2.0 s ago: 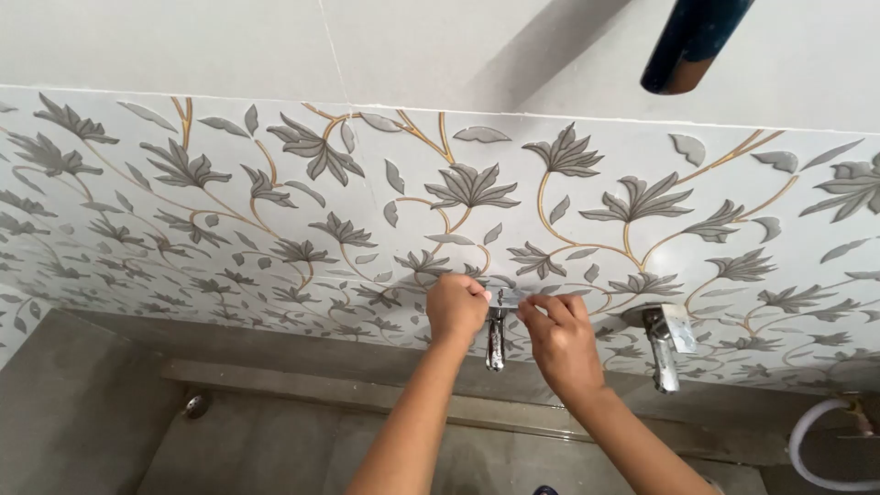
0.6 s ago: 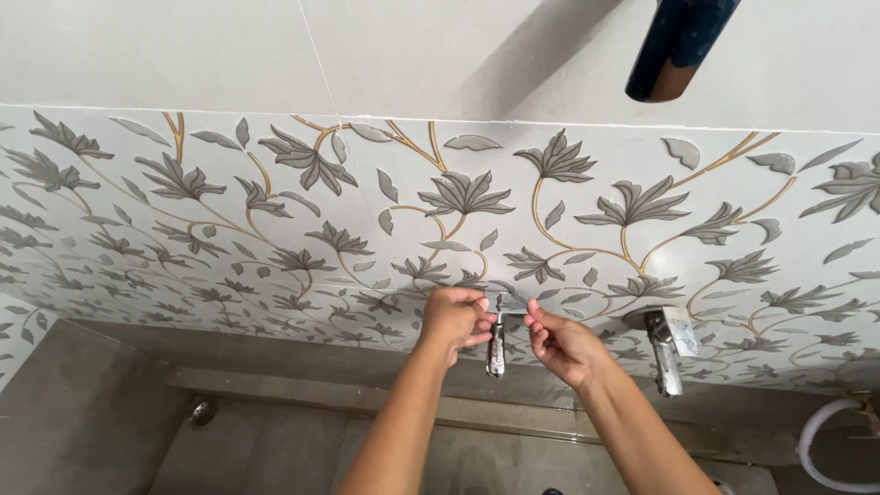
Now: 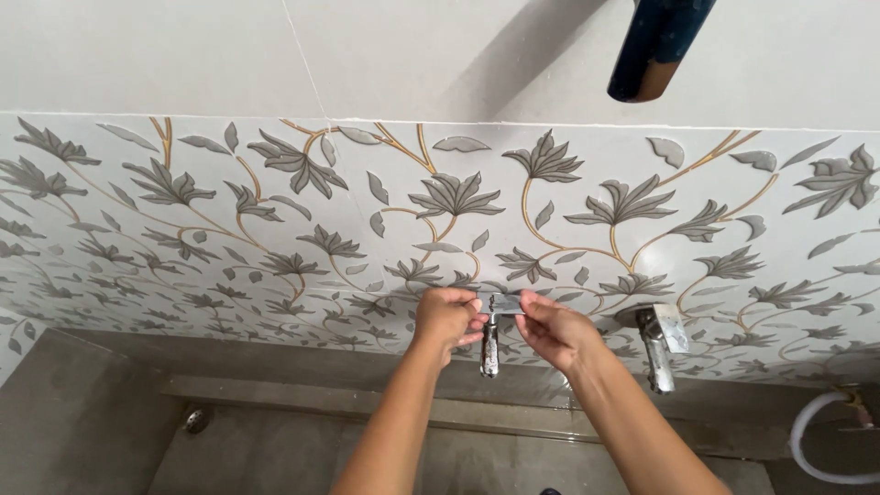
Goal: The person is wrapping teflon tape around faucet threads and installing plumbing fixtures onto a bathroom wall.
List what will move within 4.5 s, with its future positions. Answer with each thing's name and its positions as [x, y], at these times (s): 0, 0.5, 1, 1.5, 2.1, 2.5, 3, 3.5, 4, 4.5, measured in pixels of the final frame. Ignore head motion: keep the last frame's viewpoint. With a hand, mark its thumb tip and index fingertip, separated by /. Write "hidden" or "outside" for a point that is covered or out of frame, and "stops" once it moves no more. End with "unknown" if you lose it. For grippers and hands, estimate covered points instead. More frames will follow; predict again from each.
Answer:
left hand: [479, 303]/[479, 299] [493, 293]/[483, 302] [473, 308]/[472, 302] [474, 320]/[493, 314] [459, 284]/[490, 282] [466, 286]/[495, 281] [472, 284]/[498, 284] [476, 302]/[496, 297] [501, 303]/[497, 312] [480, 331]/[484, 304]
right hand: [529, 300]/[526, 295] [520, 308]/[523, 307] [528, 336]/[519, 334] [527, 334]/[514, 322] [543, 298]/[511, 298] [529, 298]/[497, 288] [531, 284]/[491, 281] [516, 295]/[496, 287] [501, 316]/[508, 315] [506, 335]/[472, 301]

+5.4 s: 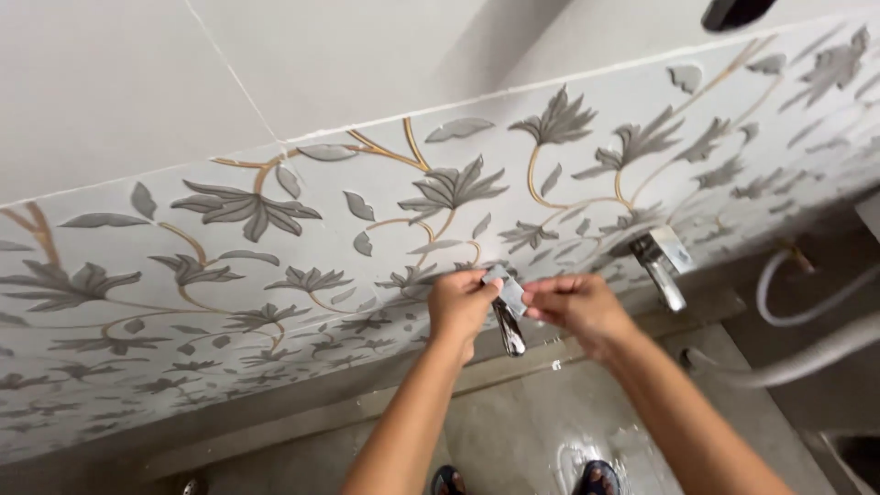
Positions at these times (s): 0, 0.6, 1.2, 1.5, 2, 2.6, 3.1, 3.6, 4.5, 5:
chrome faucet lever handle: [506, 289] [508, 292] [499, 294] [493, 292] [489, 297] [485, 301] [484, 298] [495, 299] stops
left hand: [501, 284]/[499, 283] [508, 297]/[501, 281] [496, 297]/[492, 281] [500, 296]/[493, 282] [482, 295]/[479, 285] [473, 282]/[474, 282] [472, 289]/[476, 294] [466, 301]/[479, 314] [490, 322]/[490, 322] [483, 328]/[494, 337]
right hand: [537, 294]/[528, 289] [532, 296]/[529, 295] [520, 297]/[517, 299] [509, 298]/[512, 297] [504, 292]/[502, 299] [485, 289]/[486, 302] [491, 299]/[491, 309] [486, 307]/[482, 326] [488, 345]/[488, 336] [494, 346]/[496, 346]

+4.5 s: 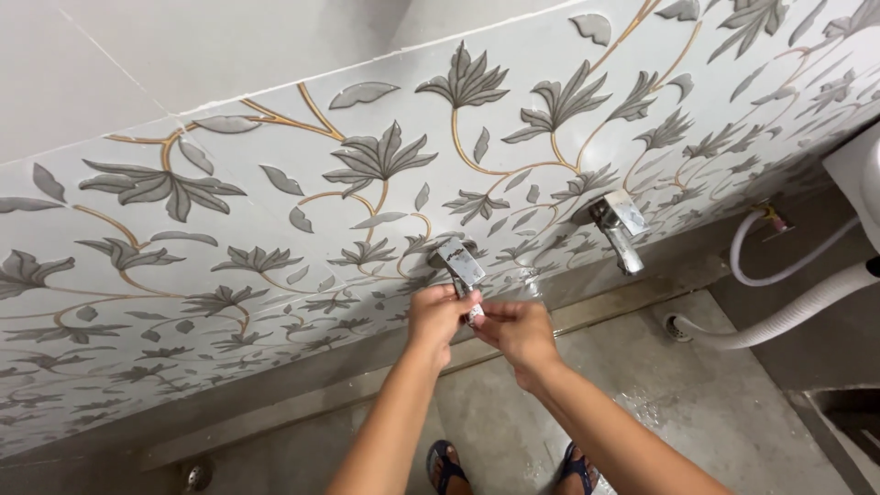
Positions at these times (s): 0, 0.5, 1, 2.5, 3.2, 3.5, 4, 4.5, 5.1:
left hand: [476, 293]/[476, 294] [469, 300]/[481, 308] [457, 297]/[464, 270] [481, 316]/[486, 313] [477, 305]/[481, 305] [467, 291]/[468, 301] [468, 292]/[474, 300] [468, 297]/[465, 300] [471, 297]/[466, 303]
right hand: [474, 316]/[475, 308] [480, 317]/[483, 317] [490, 295]/[461, 268] [472, 289]/[478, 278] [479, 330]/[477, 297] [479, 332]/[474, 296] [473, 327]/[474, 300] [479, 310]/[491, 311] [471, 314]/[484, 320]

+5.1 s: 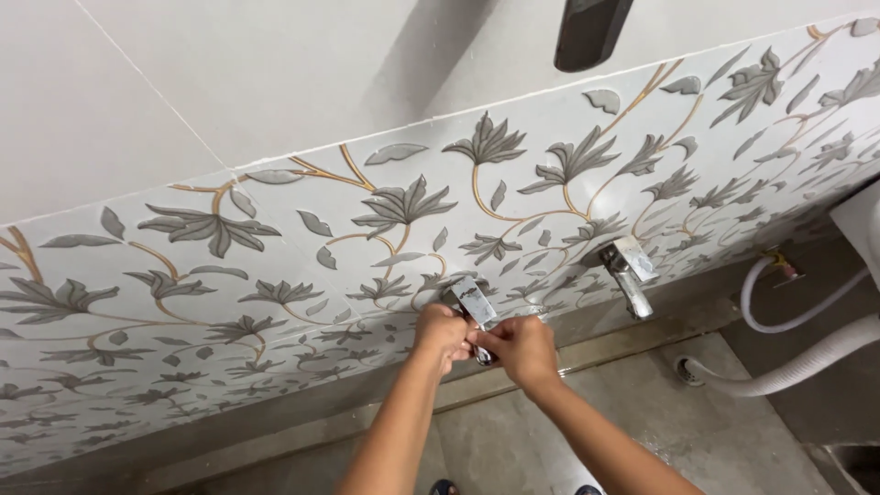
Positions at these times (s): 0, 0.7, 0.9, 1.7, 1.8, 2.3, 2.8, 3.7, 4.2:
chrome faucet lever handle: [474, 302] [467, 297] [461, 295] [464, 296] [463, 296] [460, 300] stops
right hand: [475, 338]/[488, 345] [471, 345]/[463, 313] [469, 319]/[466, 292] [469, 327]/[468, 304] [465, 325]/[462, 304] [467, 331]/[470, 301] [457, 336]/[457, 307] [463, 340]/[463, 308] [457, 331]/[459, 302]

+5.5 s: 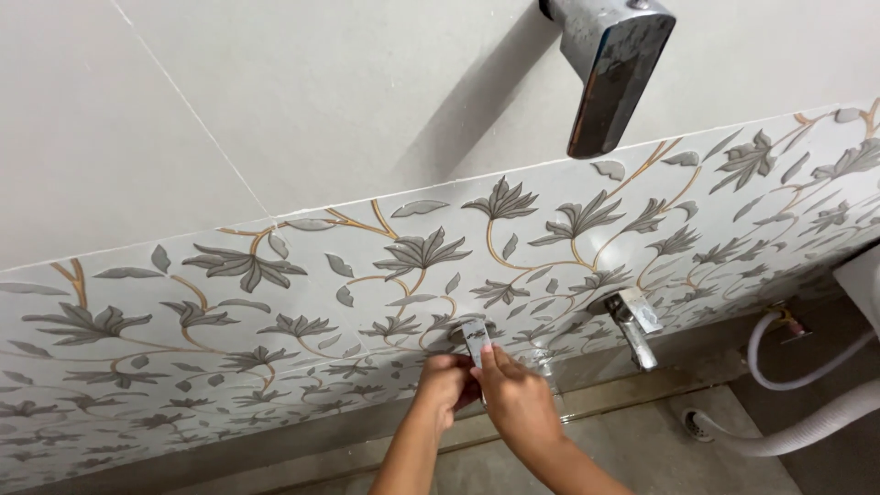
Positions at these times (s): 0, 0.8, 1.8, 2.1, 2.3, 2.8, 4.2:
chrome faucet lever handle: [477, 341] [470, 340] [477, 322] stops
left hand: [473, 368]/[480, 366] [467, 376]/[481, 331] [465, 311]/[460, 311] [476, 333]/[459, 321] [479, 339]/[461, 319] [470, 331]/[467, 324] [467, 333]/[467, 323]
right hand: [476, 367]/[490, 341] [491, 360]/[462, 326] [474, 331]/[494, 342] [493, 335]/[490, 337] [496, 336]/[492, 333] [488, 323]/[490, 331] [483, 325]/[487, 329]

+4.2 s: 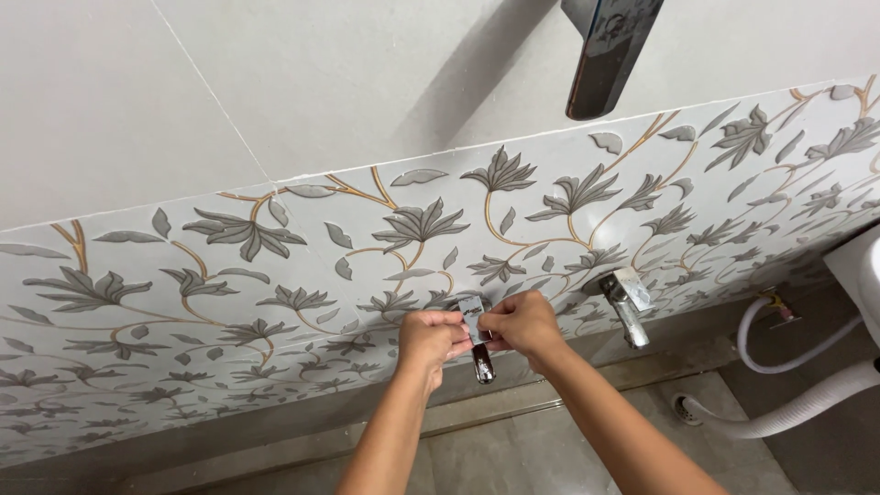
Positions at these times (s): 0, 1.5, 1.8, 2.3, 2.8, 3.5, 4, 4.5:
left hand: [464, 327]/[464, 317] [472, 313]/[469, 326] [470, 307]/[471, 333] [472, 315]/[470, 326] [469, 311]/[471, 325] [465, 302]/[469, 332] [475, 336]/[470, 355] [471, 325]/[475, 329]
right hand: [481, 320]/[485, 324] [476, 307]/[483, 329] [478, 303]/[490, 331] [483, 309]/[490, 323] [482, 303]/[484, 322] [474, 303]/[489, 330] [488, 335]/[480, 338] [485, 328]/[479, 331]

